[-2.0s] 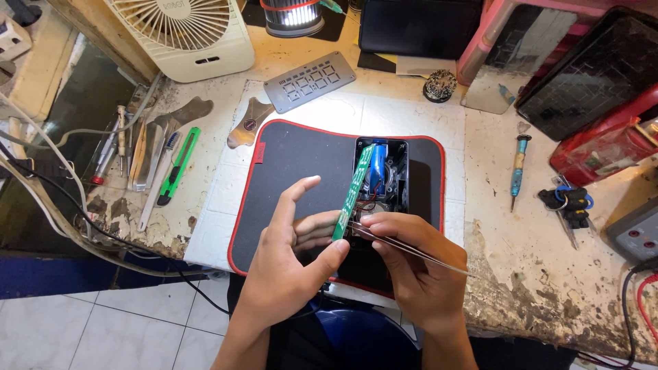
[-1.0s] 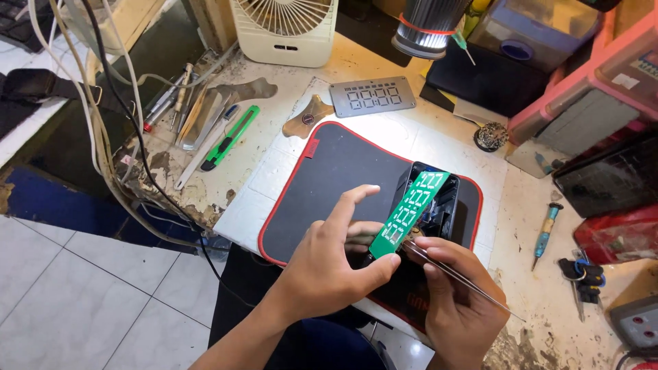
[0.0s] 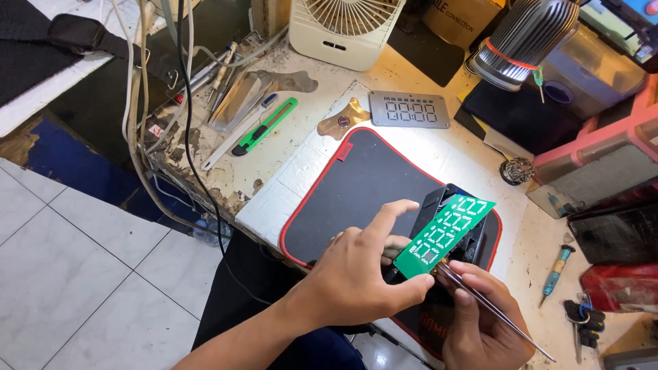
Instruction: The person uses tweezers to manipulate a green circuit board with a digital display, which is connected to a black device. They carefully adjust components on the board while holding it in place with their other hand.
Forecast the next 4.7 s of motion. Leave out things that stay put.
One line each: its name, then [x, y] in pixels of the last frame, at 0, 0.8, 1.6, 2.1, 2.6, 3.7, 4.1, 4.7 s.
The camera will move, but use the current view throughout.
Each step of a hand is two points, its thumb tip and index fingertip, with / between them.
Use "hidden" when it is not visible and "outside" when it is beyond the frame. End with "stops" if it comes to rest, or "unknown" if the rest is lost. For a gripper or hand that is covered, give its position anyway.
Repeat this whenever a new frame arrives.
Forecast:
black device housing with blue battery: [452, 231] [459, 232] [464, 233] stops

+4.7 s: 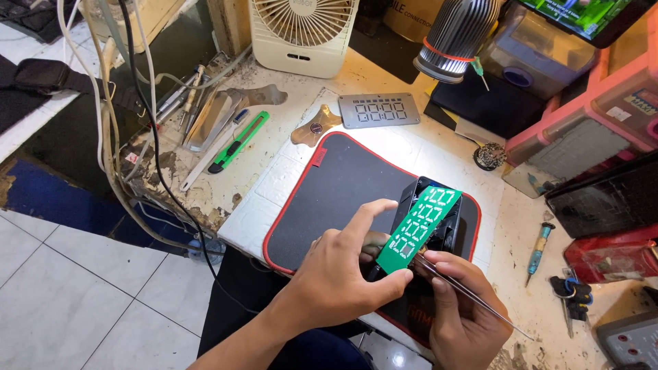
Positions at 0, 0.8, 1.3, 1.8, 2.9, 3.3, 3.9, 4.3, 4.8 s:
green display circuit board: [418, 228] [430, 234] [440, 238] [440, 238] [442, 241] [442, 241] [442, 241] [442, 242] [437, 240]
black device housing with blue battery: [432, 224] [443, 239] [446, 241] stops
metal tweezers: [472, 296] [498, 317] [479, 314] [482, 315] [484, 315] [484, 316] [484, 316] [485, 317] [487, 328]
left hand: [405, 277]/[400, 205] [418, 288]/[390, 206] [425, 291]/[401, 215] [421, 291]/[402, 219] [424, 295]/[411, 226] [425, 295]/[410, 225] [425, 295]/[409, 225] [424, 295]/[409, 226] [431, 291]/[402, 221]
right hand: [440, 273]/[436, 268] [481, 285]/[476, 267] [469, 270]/[465, 252] [473, 271]/[466, 254] [475, 275]/[468, 256] [475, 275]/[468, 256] [474, 274]/[468, 256] [475, 275]/[468, 257] [475, 302]/[464, 292]

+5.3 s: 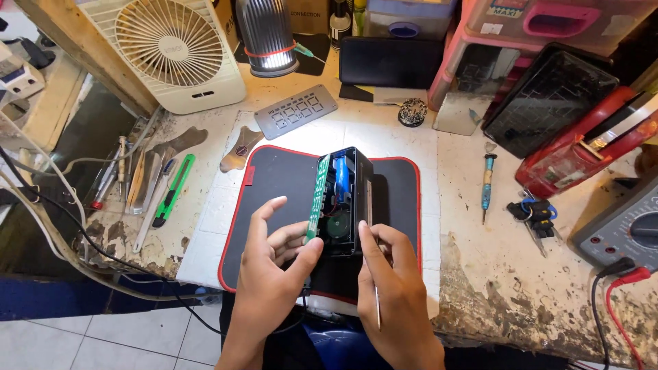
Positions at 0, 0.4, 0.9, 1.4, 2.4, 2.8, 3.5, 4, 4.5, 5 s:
metal tweezers: [376, 293] [366, 293] [377, 292] [392, 259] [366, 261] [360, 259] stops
left hand: [317, 243]/[288, 202] [303, 236]/[281, 200] [326, 237]/[292, 190] [317, 242]/[279, 184] [329, 248]/[290, 195] [329, 251]/[295, 197] [325, 248]/[297, 200] stops
right hand: [371, 259]/[364, 221] [359, 255]/[347, 222] [363, 264]/[359, 237] [376, 234]/[361, 216] [354, 225]/[350, 204] stops

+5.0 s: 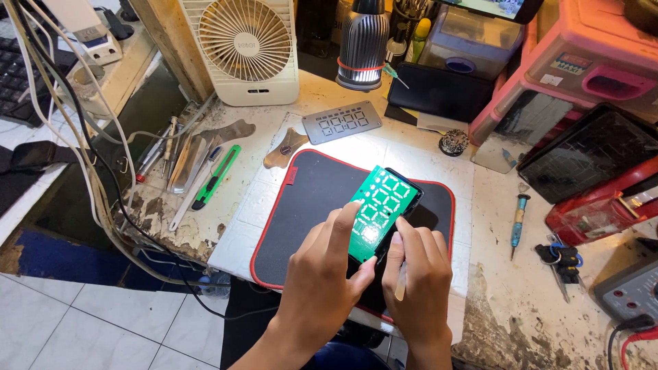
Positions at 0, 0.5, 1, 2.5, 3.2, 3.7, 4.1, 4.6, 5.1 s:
black device housing with blue battery: [387, 222] [396, 227] [403, 228] [393, 225] stops
metal tweezers: [402, 273] [411, 273] hidden [449, 228] stops
left hand: [371, 258]/[360, 207] [377, 267]/[360, 207] [380, 272]/[357, 211] [382, 259]/[363, 205] stops
right hand: [400, 238]/[396, 221] [409, 237]/[405, 223] [432, 228]/[428, 210] [410, 217]/[408, 183] [416, 215]/[411, 183] stops

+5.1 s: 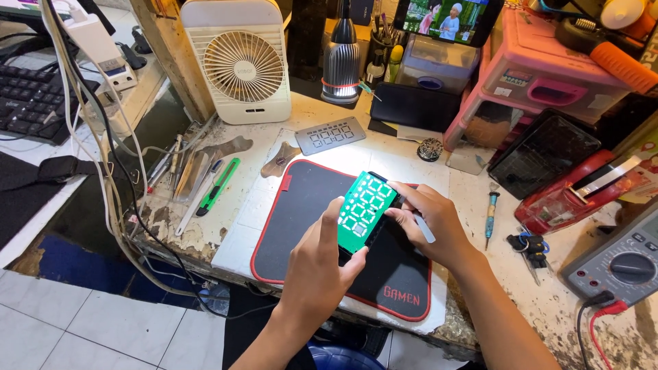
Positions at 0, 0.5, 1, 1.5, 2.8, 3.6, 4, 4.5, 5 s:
green display circuit board: [365, 212] [358, 210] stops
metal tweezers: [422, 224] [436, 222] [406, 235] [412, 240] [393, 244] [392, 245] stops
left hand: [364, 249]/[344, 203] [362, 249]/[334, 199] [356, 240]/[327, 194] [355, 236]/[326, 191] [349, 232]/[323, 190] [345, 230]/[323, 192] [350, 235]/[323, 193] stops
right hand: [395, 212]/[390, 183] [423, 215]/[420, 203] [402, 248]/[391, 243] [405, 239]/[398, 240] [371, 237]/[374, 226] [373, 237]/[375, 230] [374, 239]/[375, 231] [373, 241]/[378, 232] [375, 241]/[380, 234]

